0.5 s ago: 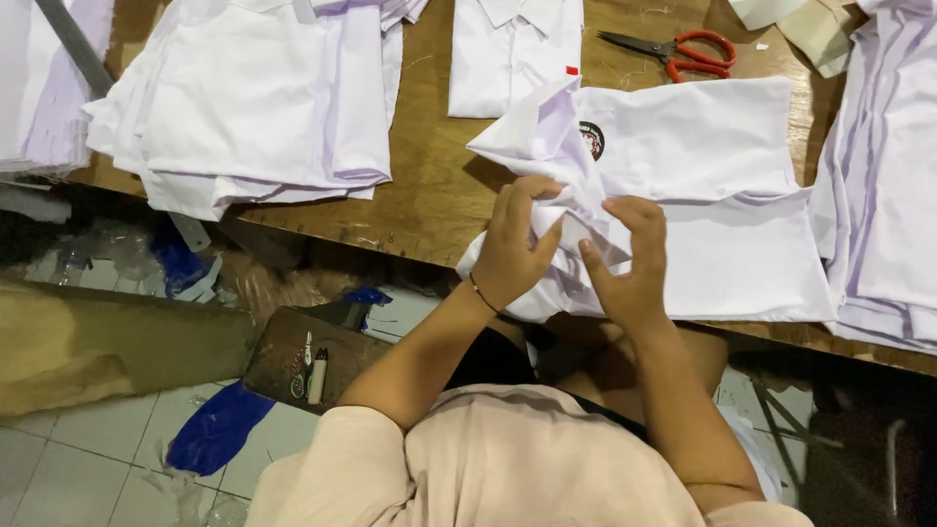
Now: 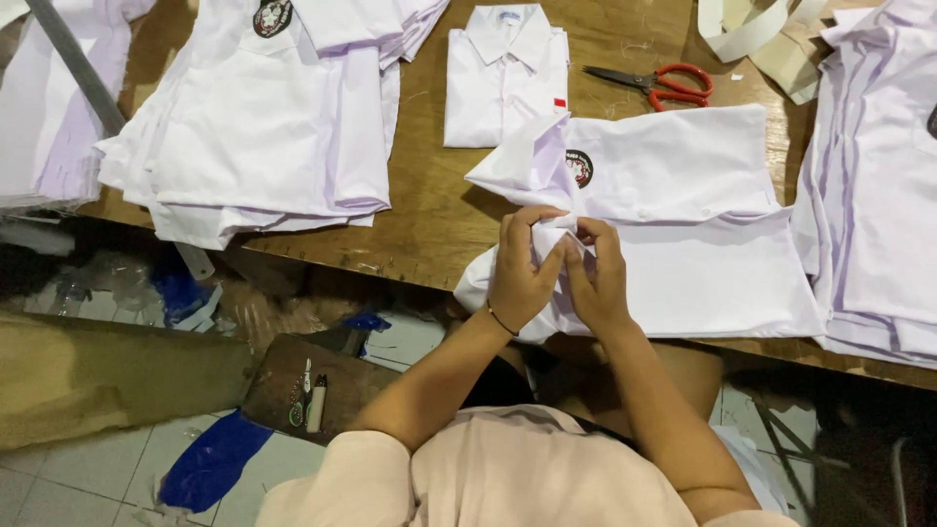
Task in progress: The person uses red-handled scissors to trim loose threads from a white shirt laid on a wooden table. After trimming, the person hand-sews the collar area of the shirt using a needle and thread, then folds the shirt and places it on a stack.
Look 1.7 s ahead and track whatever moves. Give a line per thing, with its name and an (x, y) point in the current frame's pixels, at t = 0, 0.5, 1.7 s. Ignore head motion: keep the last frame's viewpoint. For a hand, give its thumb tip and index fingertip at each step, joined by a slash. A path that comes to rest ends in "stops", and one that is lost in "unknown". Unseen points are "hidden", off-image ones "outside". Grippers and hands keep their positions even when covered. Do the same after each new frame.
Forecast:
left hand: (565, 240)/(558, 216) (546, 235)/(553, 214) (546, 230)/(550, 232)
right hand: (572, 240)/(577, 223) (585, 232)/(591, 245) (614, 238)/(611, 254)

